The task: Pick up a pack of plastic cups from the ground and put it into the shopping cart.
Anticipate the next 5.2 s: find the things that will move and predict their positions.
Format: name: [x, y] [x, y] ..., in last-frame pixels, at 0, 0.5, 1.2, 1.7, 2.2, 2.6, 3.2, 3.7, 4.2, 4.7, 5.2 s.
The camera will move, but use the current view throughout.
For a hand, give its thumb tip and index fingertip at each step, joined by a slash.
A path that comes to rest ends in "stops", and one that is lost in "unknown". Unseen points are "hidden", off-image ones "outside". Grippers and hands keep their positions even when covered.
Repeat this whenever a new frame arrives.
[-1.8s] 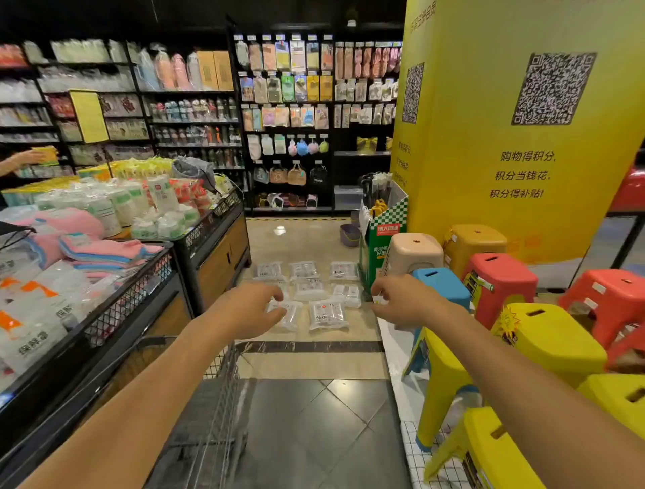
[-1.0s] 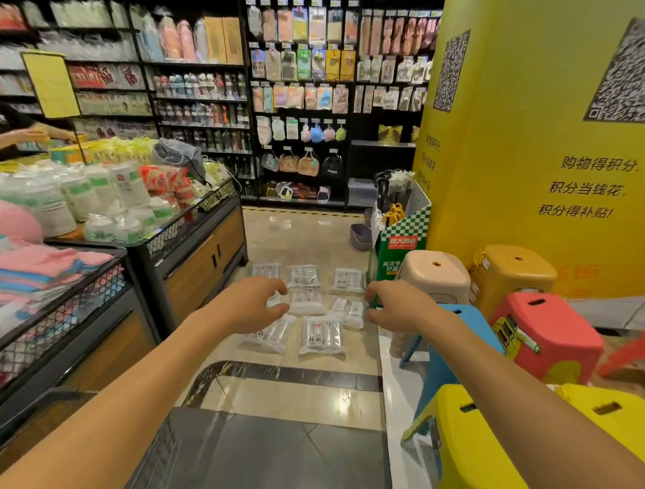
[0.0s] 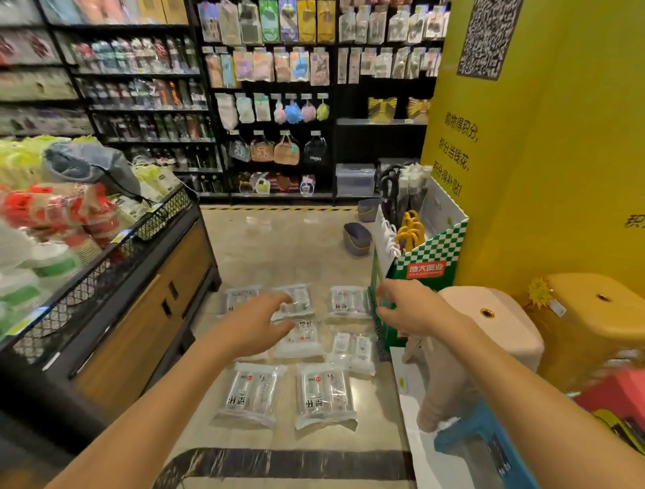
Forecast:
clear pack of plastic cups: [324, 394] [324, 394] [324, 394] [323, 392] [305, 342] [253, 229] [146, 184] outside outside hidden hidden
left hand: [297, 319]/[294, 296] [295, 297]/[291, 280] [297, 361]/[295, 347] [311, 388]/[305, 375] [289, 339]/[284, 324] [235, 221]/[227, 212] [119, 169]/[88, 164] outside unknown
right hand: [374, 306]/[375, 290] [342, 289]/[343, 280] [332, 360]/[334, 350] [335, 389]/[337, 373] [321, 333]/[320, 317] [275, 217]/[272, 203] [165, 162]/[148, 153] outside outside unknown

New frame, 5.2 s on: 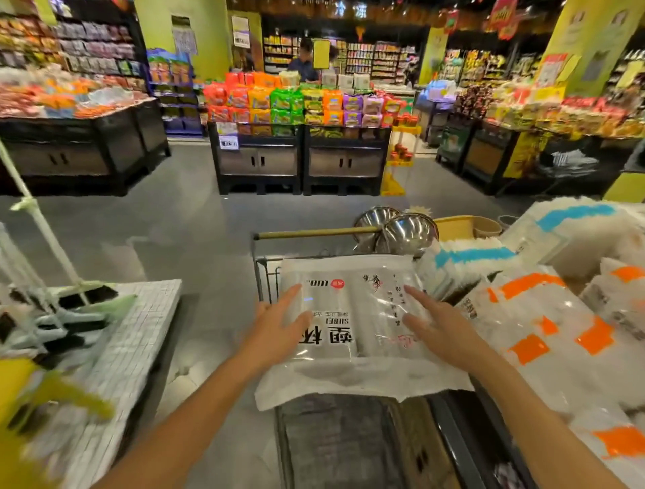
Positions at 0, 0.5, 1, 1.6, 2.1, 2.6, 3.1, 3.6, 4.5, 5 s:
clear pack of plastic cups: [355, 325] [336, 344] [332, 387] [332, 387] [326, 309] hidden hidden hidden hidden hidden
left hand: [311, 309]/[301, 281] [306, 340]/[299, 317] [311, 381]/[303, 362] [316, 372]/[312, 366] [327, 242]/[329, 241] [412, 238]/[415, 239] [623, 399]/[629, 389] unknown
right hand: [402, 314]/[402, 283] [367, 339]/[370, 316] [356, 380]/[353, 361] [353, 370]/[353, 358] [366, 255]/[368, 251] [475, 270]/[480, 261] outside unknown

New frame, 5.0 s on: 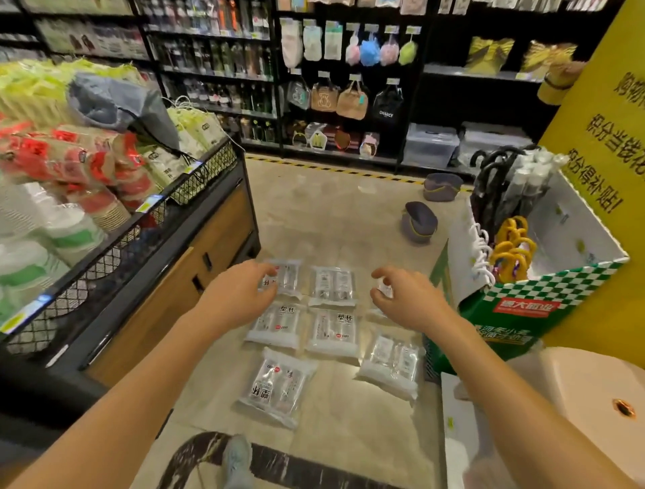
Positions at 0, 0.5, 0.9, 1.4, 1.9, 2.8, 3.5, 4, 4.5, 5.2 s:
clear pack of plastic cups: [277, 386] [277, 386] [277, 386] [278, 375] [255, 251] [13, 144] hidden hidden hidden hidden
left hand: [277, 280]/[277, 269] [254, 285]/[259, 277] [254, 355]/[258, 348] [266, 367]/[263, 353] [234, 248]/[230, 232] outside unknown
right hand: [371, 288]/[372, 273] [305, 303]/[313, 295] [293, 366]/[298, 357] [290, 382]/[298, 368] [277, 250]/[283, 237] [41, 105]/[15, 82] unknown

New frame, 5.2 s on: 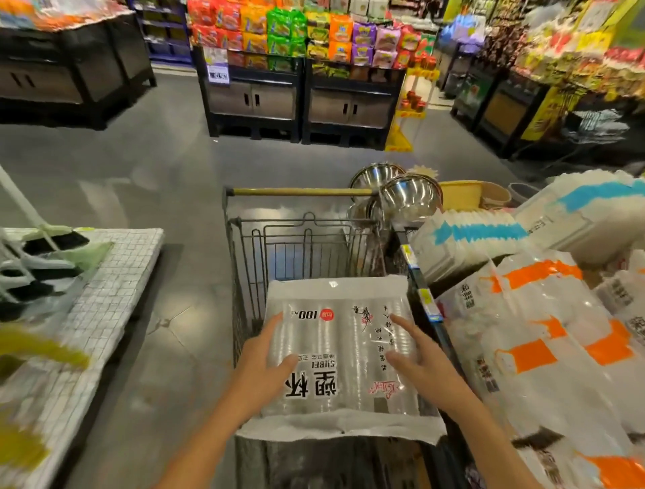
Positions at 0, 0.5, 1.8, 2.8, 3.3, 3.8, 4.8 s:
clear pack of plastic cups: [340, 355] [328, 420] [334, 377] hidden hidden hidden hidden
left hand: [297, 355]/[288, 313] [304, 434]/[288, 396] [277, 282]/[269, 268] unknown
right hand: [386, 353]/[389, 314] [363, 423]/[354, 393] [323, 271]/[318, 263] unknown

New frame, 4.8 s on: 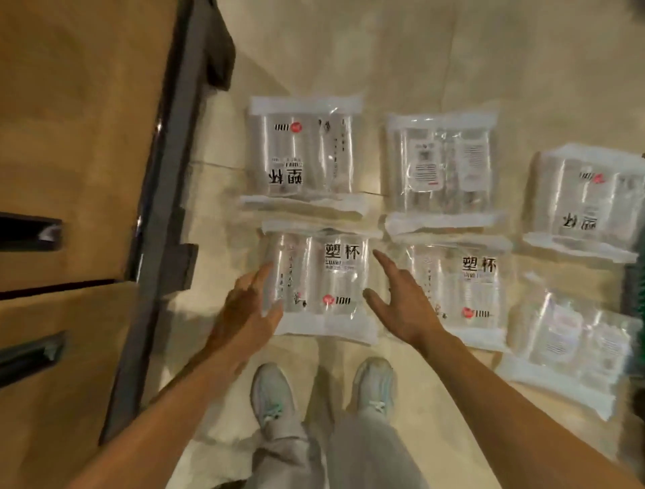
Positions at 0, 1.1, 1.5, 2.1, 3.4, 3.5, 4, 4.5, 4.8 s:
clear pack of plastic cups: [319, 282] hidden hidden hidden hidden hidden hidden hidden outside

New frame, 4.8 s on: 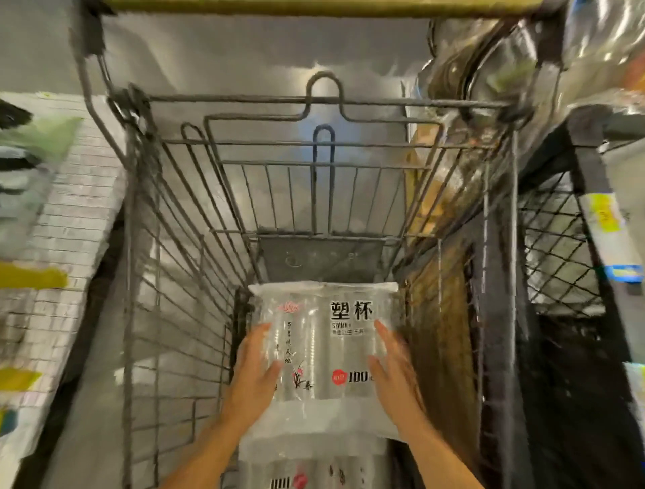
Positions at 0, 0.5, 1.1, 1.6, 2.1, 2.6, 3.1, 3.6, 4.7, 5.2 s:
clear pack of plastic cups: [324, 361] [327, 347] outside hidden hidden hidden hidden hidden hidden hidden
left hand: [284, 356]/[273, 320] [286, 355]/[281, 320] outside unknown
right hand: [370, 355]/[373, 320] [369, 345]/[377, 305] outside/[239, 399] unknown

